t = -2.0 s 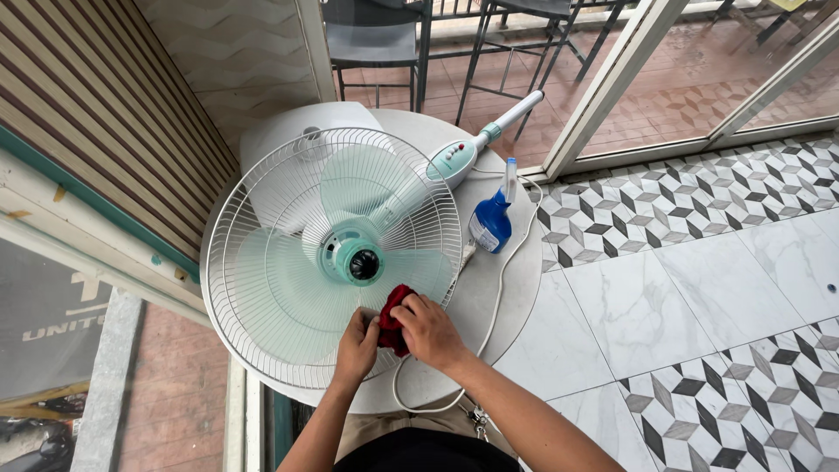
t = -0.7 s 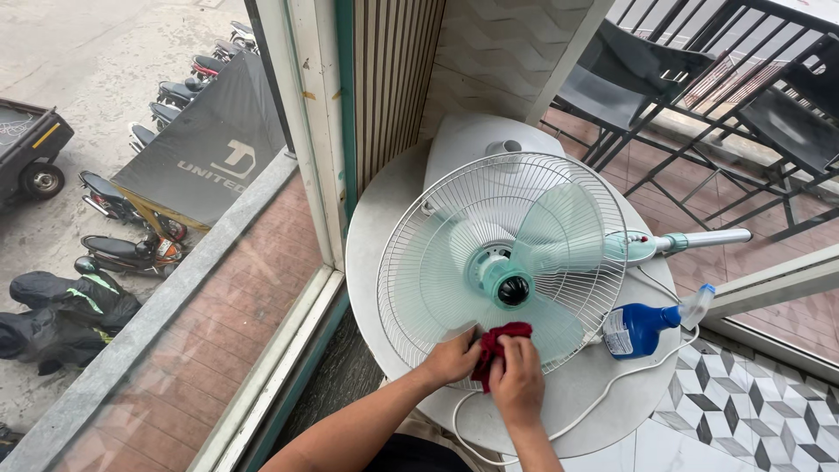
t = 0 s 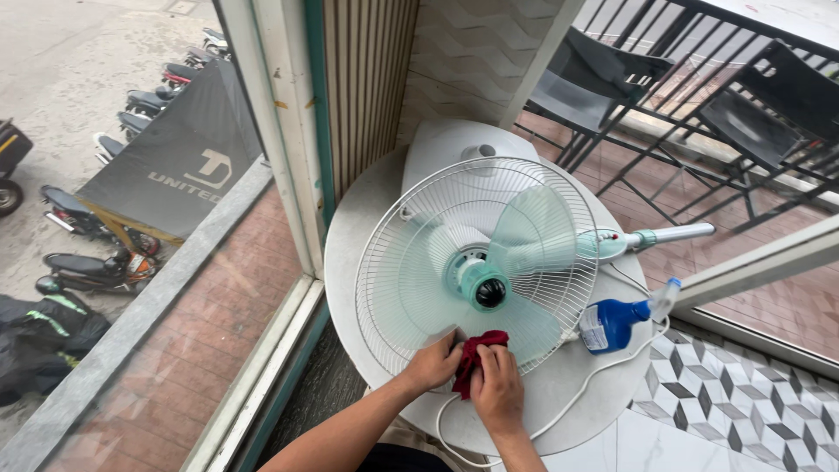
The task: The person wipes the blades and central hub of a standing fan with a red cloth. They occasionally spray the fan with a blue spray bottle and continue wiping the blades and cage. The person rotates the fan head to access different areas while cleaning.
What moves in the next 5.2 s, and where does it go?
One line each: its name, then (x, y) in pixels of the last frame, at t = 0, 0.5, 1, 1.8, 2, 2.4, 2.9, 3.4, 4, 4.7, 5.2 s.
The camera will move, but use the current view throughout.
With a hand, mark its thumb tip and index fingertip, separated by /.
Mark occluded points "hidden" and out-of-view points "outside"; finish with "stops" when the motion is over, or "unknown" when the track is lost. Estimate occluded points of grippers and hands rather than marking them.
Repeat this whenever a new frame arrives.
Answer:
red cloth: (476, 357) (494, 334) (516, 325) (529, 327) (533, 342) (493, 365) (469, 355) (570, 375) (533, 402) (556, 384) (556, 384)
blue spray bottle: (615, 324) (615, 324) (615, 324) (615, 324) (615, 324) (615, 324) (615, 324) (615, 324) (615, 324) (612, 327) (532, 459)
left hand: (464, 344)/(458, 346) (460, 344)/(458, 348) (460, 342)/(462, 348) (454, 344)/(458, 347) (443, 353)/(434, 331) (432, 360)/(426, 308) (463, 378)/(468, 360) (487, 422)/(469, 364) (458, 354)/(445, 314) (440, 338)/(450, 334) (440, 342)/(455, 336)
right hand: (479, 365)/(480, 344) (496, 346)/(496, 326) (517, 332)/(522, 316) (532, 332)/(537, 316) (541, 335)/(552, 329) (497, 359)/(504, 361) (463, 358)/(472, 359) (575, 376)/(580, 372) (540, 394)/(539, 387) (625, 311)/(639, 306) (563, 449)/(581, 414)

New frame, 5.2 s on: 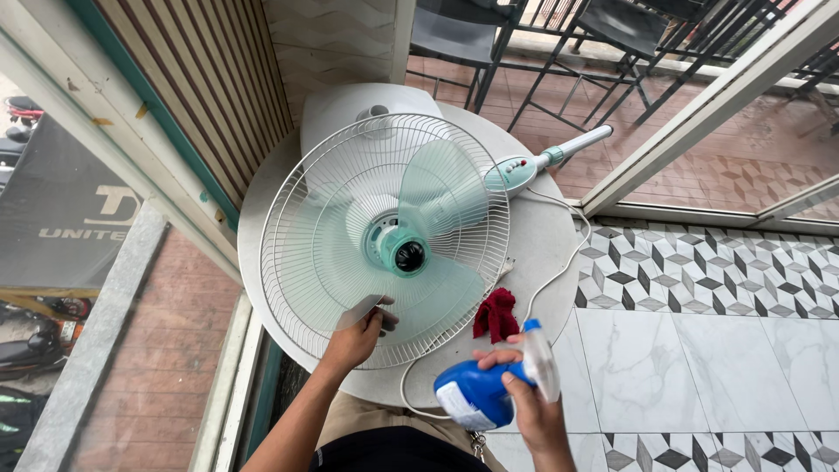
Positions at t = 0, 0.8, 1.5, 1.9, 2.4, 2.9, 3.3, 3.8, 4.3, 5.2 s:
red cloth: (496, 315) (496, 315) (496, 315) (496, 315) (496, 315) (496, 315) (496, 315) (481, 318) (476, 321) (403, 285)
blue spray bottle: (482, 391) (484, 427) (493, 417) (488, 416) (501, 391) (547, 255) (529, 234) (527, 241) stops
translucent green fan blades with hub: (405, 252) (400, 251) (406, 251) (406, 251) (406, 251) (406, 251) (407, 248) (404, 253) (385, 253) (391, 253)
left hand: (377, 312)/(390, 302) (378, 327)/(370, 296) (413, 412)/(411, 394) (465, 439)/(463, 420) outside (378, 337)/(360, 301) (381, 317)/(370, 294) (373, 298)/(385, 303) (361, 296)/(377, 309) (365, 297)/(380, 308)
right hand: (505, 372)/(514, 334) (472, 406)/(467, 386) (480, 390)/(482, 370) (476, 393)/(476, 367) (490, 382)/(493, 356) (551, 244)/(569, 218) (541, 224)/(576, 211) (483, 296)/(485, 291) (488, 312)/(489, 298) (406, 294)/(407, 280)

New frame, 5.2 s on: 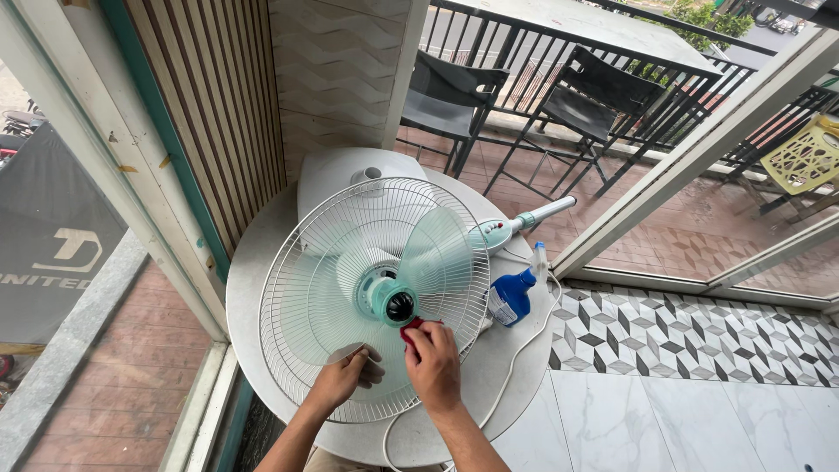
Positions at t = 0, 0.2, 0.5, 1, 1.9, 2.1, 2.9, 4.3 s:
red cloth: (412, 332) (412, 339) (430, 328) (394, 343) (375, 372) (370, 402) (446, 341) (446, 379)
left hand: (363, 348)/(377, 359) (362, 348)/(377, 359) (362, 348)/(377, 360) (352, 344)/(375, 363) (341, 330)/(382, 361) (342, 332)/(379, 363) (374, 352)/(387, 363) (379, 358)/(389, 366)
right hand: (407, 343)/(409, 329) (408, 355)/(404, 340) (420, 343)/(419, 326) (391, 353)/(384, 334) (370, 396)/(359, 384) (372, 420)/(358, 410) (434, 360)/(427, 342) (433, 398)/(434, 381)

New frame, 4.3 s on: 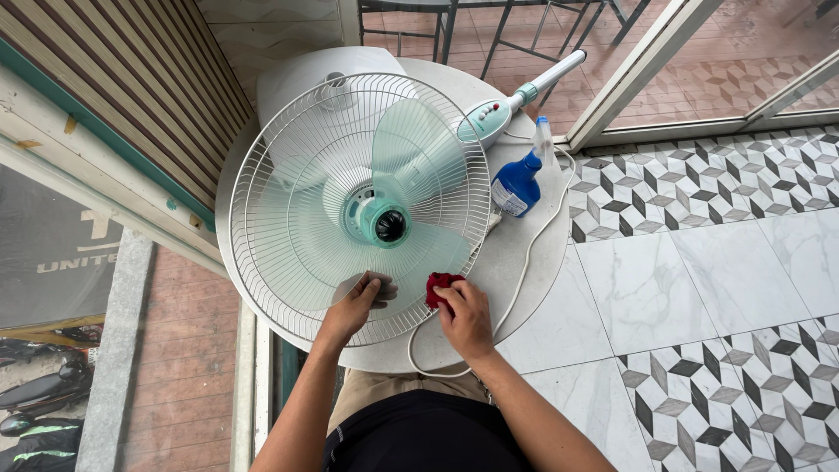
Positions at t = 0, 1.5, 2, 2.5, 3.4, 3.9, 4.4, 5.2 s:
red cloth: (440, 288) (455, 248) (413, 290) (443, 255) (425, 300) (453, 271) (444, 270) (439, 252)
right hand: (440, 305)/(438, 289) (458, 259)/(454, 246) (418, 300)/(413, 287) (442, 265)/(444, 251) (427, 313)/(425, 300) (453, 279)/(454, 267) (448, 277)/(445, 266) (438, 261)/(436, 247)

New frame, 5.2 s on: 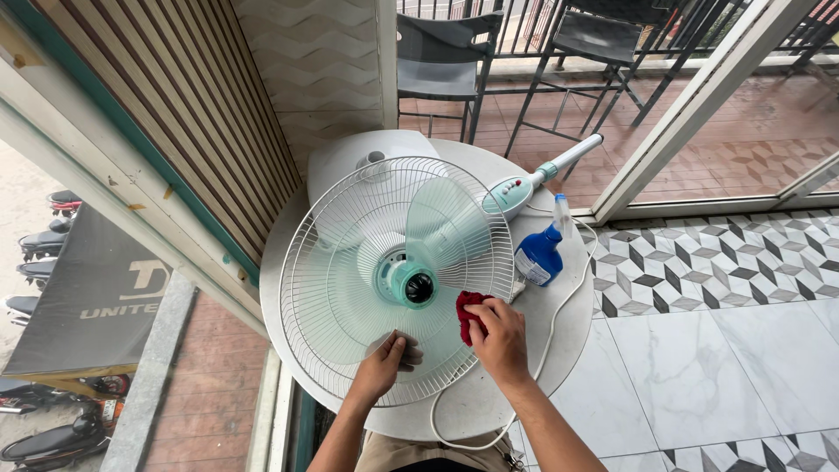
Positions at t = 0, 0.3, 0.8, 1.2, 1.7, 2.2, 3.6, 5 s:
red cloth: (468, 313) (431, 359) (458, 315) (431, 342) (420, 352) (446, 313) (455, 290) (443, 309)
left hand: (399, 337)/(412, 345) (400, 337)/(407, 334) (399, 335)/(413, 343) (401, 336)/(414, 343) (401, 339)/(412, 345) (400, 338)/(414, 347) (403, 337)/(416, 347) outside
right hand: (467, 322)/(466, 309) (434, 371)/(430, 357) (457, 324)/(458, 311) (437, 352)/(432, 338) (427, 365)/(421, 350) (448, 325)/(446, 311) (456, 305)/(452, 292) (445, 322)/(441, 311)

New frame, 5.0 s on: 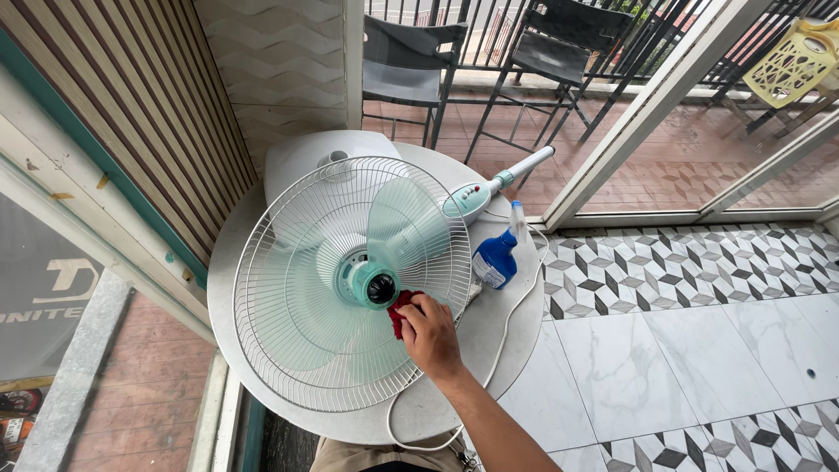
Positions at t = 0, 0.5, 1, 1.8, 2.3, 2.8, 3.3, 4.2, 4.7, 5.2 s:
red cloth: (402, 309) (410, 306) (392, 343) (413, 307) (404, 336) (409, 320) (415, 312) (416, 292) (376, 330) (371, 369)
right hand: (404, 323)/(401, 312) (410, 317)/(408, 306) (397, 351)/(393, 340) (416, 317)/(414, 305) (408, 344)/(405, 334) (411, 330)/(409, 321) (419, 317)/(417, 309) (421, 299)/(420, 287) (381, 338)/(377, 323) (373, 379)/(364, 371)

